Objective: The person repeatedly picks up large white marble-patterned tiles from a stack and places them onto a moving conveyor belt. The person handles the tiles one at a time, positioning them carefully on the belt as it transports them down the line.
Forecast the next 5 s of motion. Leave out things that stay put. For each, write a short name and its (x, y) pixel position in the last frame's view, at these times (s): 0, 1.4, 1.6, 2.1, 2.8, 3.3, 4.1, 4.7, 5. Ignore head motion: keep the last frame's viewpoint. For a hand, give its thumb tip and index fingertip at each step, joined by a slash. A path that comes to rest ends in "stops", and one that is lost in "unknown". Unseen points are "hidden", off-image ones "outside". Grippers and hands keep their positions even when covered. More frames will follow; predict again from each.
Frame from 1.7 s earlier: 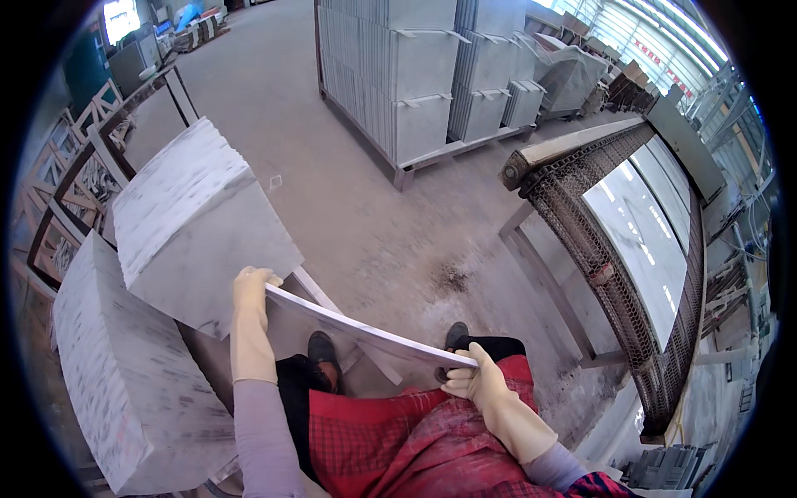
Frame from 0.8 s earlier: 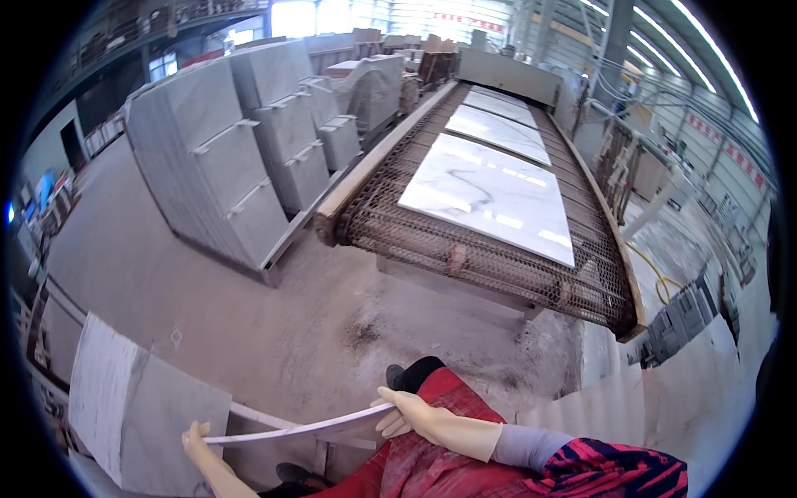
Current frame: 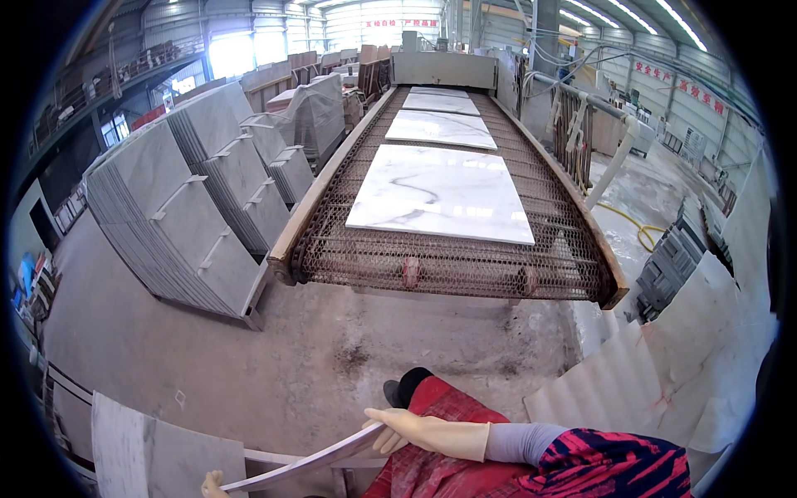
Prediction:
white marble tile with grey veins: (311, 471) (313, 465) (312, 464) (318, 460) (334, 451) stops
right hand: (370, 411)/(367, 428) (370, 407)/(366, 425) (370, 408)/(368, 427) (371, 406)/(367, 425) (374, 404)/(368, 422) (375, 404)/(370, 422) (374, 403)/(373, 422) (395, 416)/(376, 406) (381, 425)/(365, 420)

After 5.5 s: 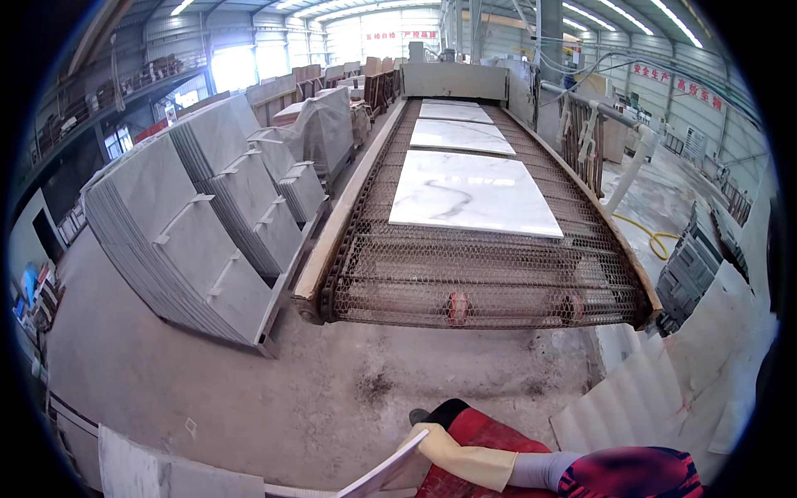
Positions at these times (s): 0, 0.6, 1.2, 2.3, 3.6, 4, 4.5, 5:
white marble tile with grey veins: (376, 483) (410, 443) (550, 296) (496, 298) (527, 319) (518, 320) stops
left hand: outside outside/(232, 492) (318, 250)/(338, 286) (358, 201)/(362, 212) (349, 416)/(368, 402) (350, 404)/(366, 391) (338, 397)/(354, 385) (342, 395)/(356, 385)
right hand: (416, 448)/(403, 446) (463, 387)/(460, 386) (623, 300)/(617, 280) (576, 232)/(577, 216) (614, 360)/(602, 360) (602, 358)/(588, 358) (590, 363)/(581, 360) (592, 357)/(581, 351)

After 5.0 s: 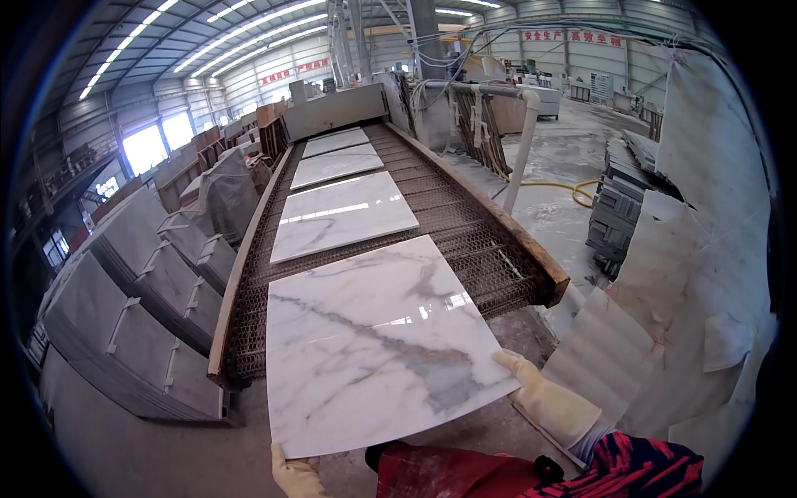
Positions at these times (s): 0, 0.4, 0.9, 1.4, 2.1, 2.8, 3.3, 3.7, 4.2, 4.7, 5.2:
white marble tile with grey veins: (377, 345) (375, 343) (374, 336) (369, 334) (347, 318) stops
left hand: (270, 444)/(281, 432) (263, 440)/(276, 430) (264, 480)/(275, 463) unknown
right hand: (495, 355)/(485, 351) (493, 364)/(485, 357) (491, 362)/(479, 362) (438, 408)/(426, 402) outside outside outside outside (361, 461)/(370, 471) (366, 451)/(374, 465) (366, 454)/(371, 466)

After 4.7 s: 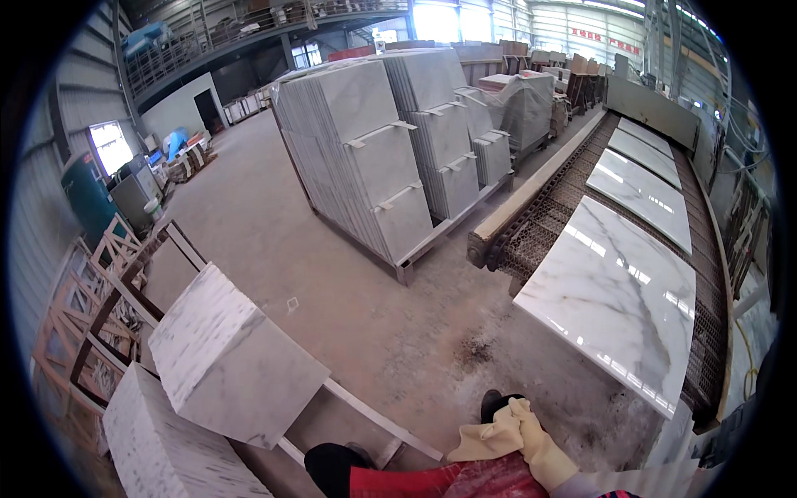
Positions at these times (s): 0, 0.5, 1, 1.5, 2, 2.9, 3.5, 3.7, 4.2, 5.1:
left hand: (373, 479)/(380, 470) (470, 442)/(477, 435) (411, 447)/(418, 440) (390, 449)/(398, 444) (348, 489)/(355, 485) outside (267, 495)/(266, 488) (359, 437)/(354, 423) (448, 423)/(452, 421) (437, 407)/(442, 408)
right hand: (513, 399)/(504, 415) (507, 401)/(499, 413) (502, 401)/(497, 410) (501, 401)/(498, 412) (507, 401)/(506, 413) (641, 387)/(633, 402) (607, 382)/(590, 398) (572, 384)/(551, 404) (569, 389)/(551, 403) (449, 442)/(467, 435)

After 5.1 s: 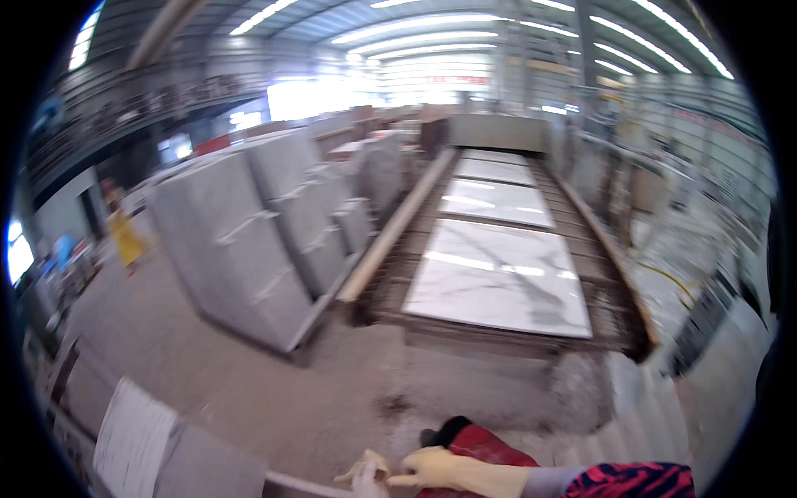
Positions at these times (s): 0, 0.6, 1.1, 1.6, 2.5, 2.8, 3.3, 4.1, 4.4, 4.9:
left hand: (373, 460)/(378, 459) (388, 464)/(397, 456) (389, 469)/(394, 461) (410, 448)/(415, 440) (409, 438)/(412, 429) (402, 438)/(404, 427) (393, 435)/(394, 423) (346, 438)/(331, 419) (348, 443)/(334, 437) (373, 459)/(364, 450)
right hand: (398, 483)/(414, 473) (422, 479)/(425, 478) (427, 469)/(430, 470) (426, 469)/(427, 470) (419, 477)/(421, 479) (416, 482)/(418, 483) (408, 489)/(411, 489) outside outside outside

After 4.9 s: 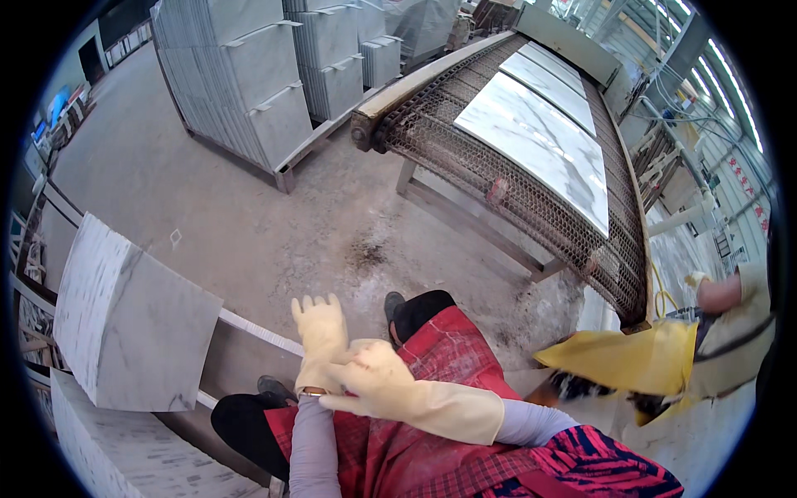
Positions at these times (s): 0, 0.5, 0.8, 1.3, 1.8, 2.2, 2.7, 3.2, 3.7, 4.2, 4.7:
left hand: (335, 315)/(328, 301) (375, 350)/(374, 346) (363, 359)/(359, 357) (375, 364)/(374, 356) (398, 332)/(400, 311) (375, 288)/(382, 290) (320, 268)/(330, 261) (313, 282)/(330, 271) (259, 311)/(279, 312) (123, 387)/(125, 392) (96, 393)/(106, 415)
right hand: (329, 395)/(335, 377) (353, 363)/(347, 354) (361, 352)/(353, 337) (323, 410)/(324, 400) (315, 402)/(319, 394) (317, 403)/(321, 396) (322, 389)/(325, 385) (324, 397)/(328, 396) (332, 406)/(333, 417) (330, 340)/(327, 360) (308, 341)/(308, 358)

